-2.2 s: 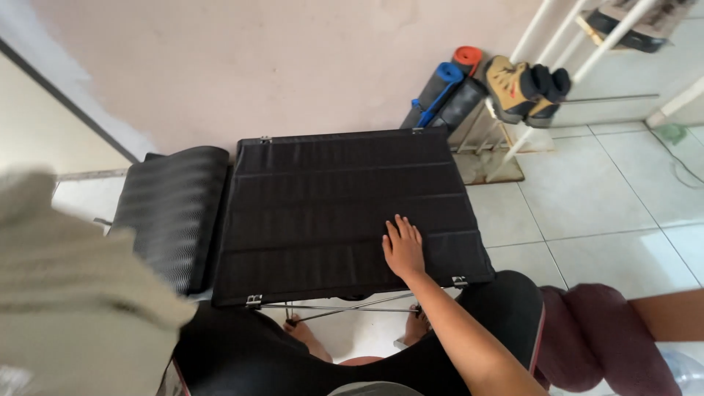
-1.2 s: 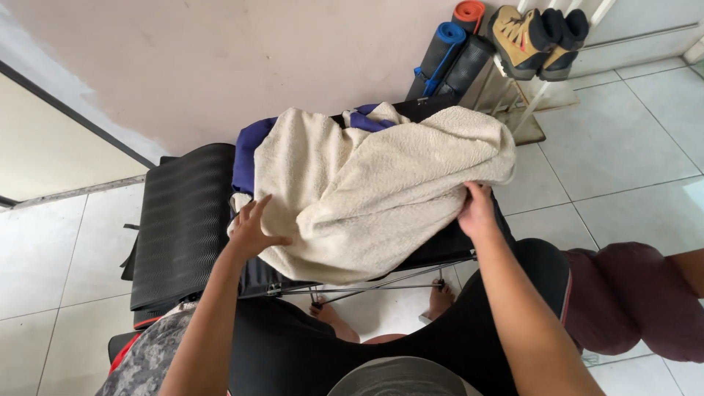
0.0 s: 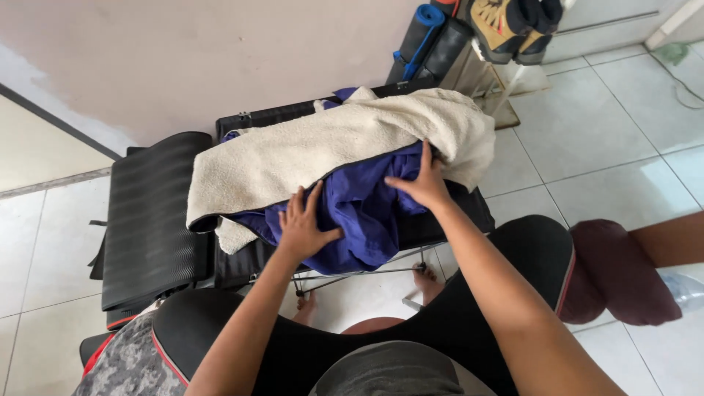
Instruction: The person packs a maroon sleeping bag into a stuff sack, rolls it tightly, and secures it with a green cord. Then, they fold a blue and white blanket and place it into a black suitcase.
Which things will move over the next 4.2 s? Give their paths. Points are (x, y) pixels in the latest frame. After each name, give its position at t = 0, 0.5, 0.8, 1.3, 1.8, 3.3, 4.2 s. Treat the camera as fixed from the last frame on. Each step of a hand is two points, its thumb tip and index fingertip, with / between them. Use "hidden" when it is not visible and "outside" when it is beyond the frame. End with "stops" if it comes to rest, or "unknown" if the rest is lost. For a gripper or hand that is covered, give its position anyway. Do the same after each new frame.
blue blanket with cream fleece lining: (341, 176) (346, 175) (339, 208) (339, 198) (342, 159) (340, 212) (334, 198)
left hand: (342, 233)/(318, 182) (157, 216)/(161, 192) (204, 244)/(201, 206) (233, 192)/(239, 187) (159, 207)/(174, 189) (266, 197)/(270, 185) (284, 209)/(269, 183)
right hand: (394, 177)/(428, 141) (528, 133)/(521, 108) (458, 194)/(455, 150) (455, 170)/(449, 145) (441, 175)/(430, 165) (434, 169)/(422, 149) (392, 165)/(391, 133)

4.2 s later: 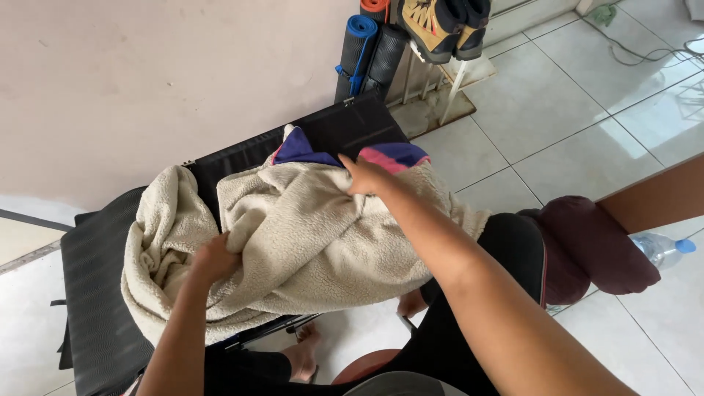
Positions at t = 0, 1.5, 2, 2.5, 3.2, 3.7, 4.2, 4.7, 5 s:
blue blanket with cream fleece lining: (297, 236) (299, 209) (320, 241) (286, 233) (308, 218) (294, 207) (302, 211) (272, 211) (295, 210)
left hand: (247, 259)/(227, 234) (166, 269)/(140, 243) (183, 305)/(198, 255) (27, 282)/(22, 272) (237, 328)/(218, 293) (125, 286)/(117, 276) (243, 303)/(230, 265) (91, 277)/(98, 256) (217, 259)/(206, 239)
right hand: (349, 190)/(342, 157) (454, 130)/(446, 129) (399, 225)/(386, 183) (431, 150)/(425, 144) (408, 231)/(397, 212) (443, 172)/(443, 155) (432, 204)/(430, 186) (449, 149)/(430, 146) (379, 178)/(379, 167)

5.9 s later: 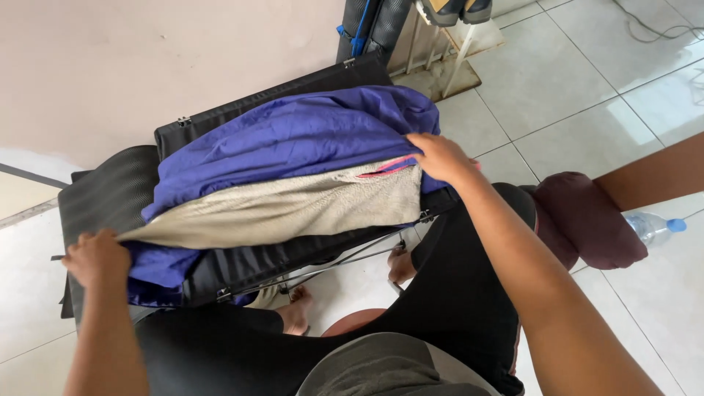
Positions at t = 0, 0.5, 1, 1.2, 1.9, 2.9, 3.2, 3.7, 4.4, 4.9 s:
blue blanket with cream fleece lining: (286, 176) (295, 178) (297, 170) (298, 171) (298, 168) (300, 174) stops
left hand: (110, 246)/(113, 231) (317, 178)/(274, 157) (323, 196)/(325, 194) (318, 212)/(319, 201) (347, 181)/(346, 158) (395, 181)/(401, 164) (398, 189)/(397, 181) (401, 164)/(382, 150) (398, 181)/(399, 175) (398, 178)/(403, 166)
right hand: (415, 151)/(403, 137) (396, 125)/(366, 107) (389, 219)/(368, 202) (417, 162)/(416, 133) (428, 160)/(439, 162) (425, 192)/(413, 173) (422, 203)/(407, 179) (410, 193)/(407, 190) (420, 183)/(422, 185) (419, 179)/(420, 182)

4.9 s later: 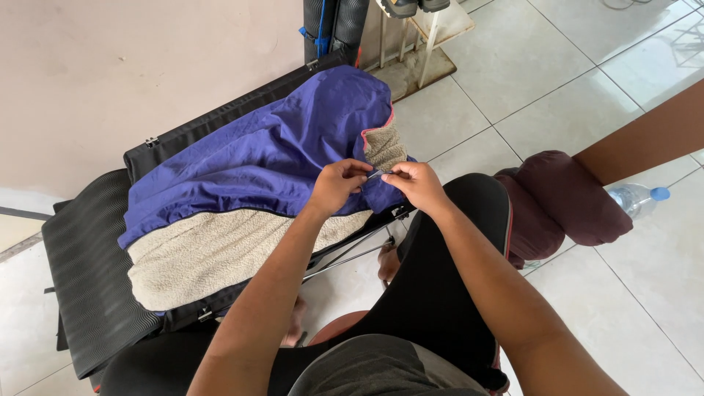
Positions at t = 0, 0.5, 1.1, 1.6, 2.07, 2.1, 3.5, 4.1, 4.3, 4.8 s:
blue blanket with cream fleece lining: (266, 187) (265, 188) (263, 184) (271, 188) (270, 189) (271, 190) (260, 168) (276, 197) (280, 196) (268, 202)
left hand: (366, 180)/(370, 168) (370, 188)/(372, 170) (277, 227)/(264, 199) (143, 280)/(142, 265) (194, 320)/(179, 306) (195, 320)/(178, 304) (86, 294)/(105, 275) (172, 292)/(173, 264) (168, 262)/(166, 251) (126, 323)/(128, 319)
right hand: (386, 180)/(388, 183) (378, 178)/(378, 169) (410, 135)/(415, 125) (446, 109)/(442, 108) (390, 211)/(372, 189) (392, 207)/(375, 186) (425, 120)/(421, 106) (439, 176)/(437, 167) (441, 173)/(437, 164) (464, 160)/(447, 153)

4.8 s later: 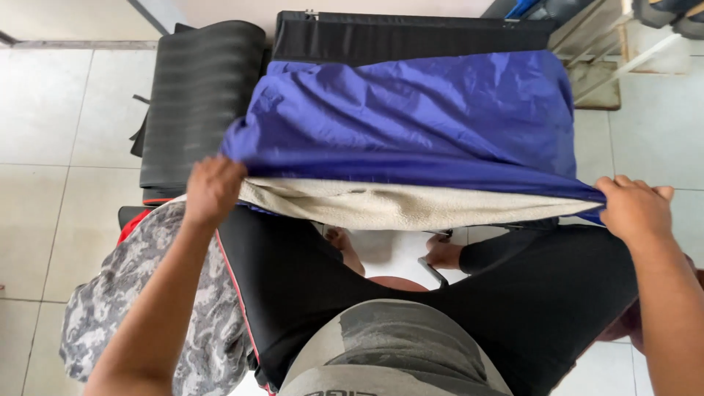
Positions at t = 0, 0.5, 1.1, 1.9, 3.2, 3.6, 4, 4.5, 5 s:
blue blanket with cream fleece lining: (407, 141) (405, 140) (423, 89) (391, 140) (403, 96) (402, 114) (402, 115) (396, 91) (397, 102)
left hand: (235, 175)/(238, 173) (248, 203)/(251, 178) outside (213, 194)/(229, 188) outside (287, 112)/(286, 86) (237, 195)/(241, 169) (200, 159)/(195, 138) (213, 175)/(218, 155)
right hand: (615, 211)/(598, 194) (582, 203)/(580, 192) (679, 71)/(680, 45) (559, 232)/(559, 220) (560, 24)/outside (531, 117)/(538, 99) (523, 237)/(523, 199) (615, 160)/(620, 137) (585, 194)/(593, 178)

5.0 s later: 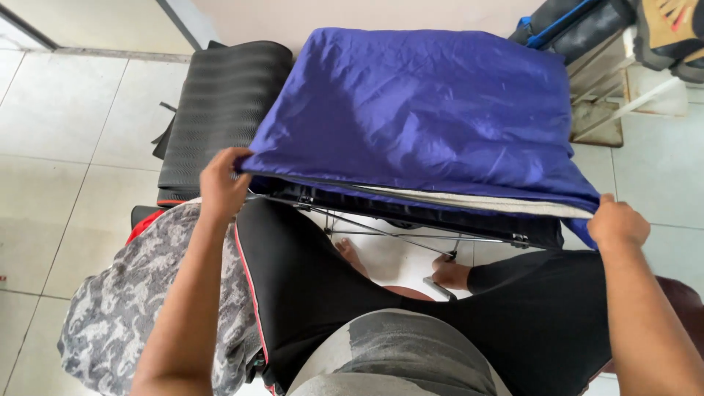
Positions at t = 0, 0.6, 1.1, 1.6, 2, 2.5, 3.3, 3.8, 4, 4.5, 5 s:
blue blanket with cream fleece lining: (424, 121) (434, 130) (418, 126) (415, 129) (419, 129) (420, 123) (410, 115) (400, 113) (407, 112) (382, 128) (394, 126)
left hand: (246, 175)/(253, 156) (306, 183)/(305, 161) (259, 184)/(259, 171) (211, 199)/(220, 197) (277, 170)/(290, 139) (265, 192)/(260, 179) (265, 197)/(260, 186) (248, 156)/(236, 141) (216, 207)/(221, 191) (287, 165)/(282, 152) (258, 190)/(262, 176)
right hand: (596, 221)/(604, 207) (334, 183)/(334, 170) (325, 139)/(318, 131) (385, 149)/(383, 137) (365, 183)/(350, 167) (380, 158)/(368, 148) (425, 118)/(413, 106) (482, 91)/(478, 68) (490, 112)/(492, 98) (313, 191)/(296, 140) (348, 111)/(317, 97)

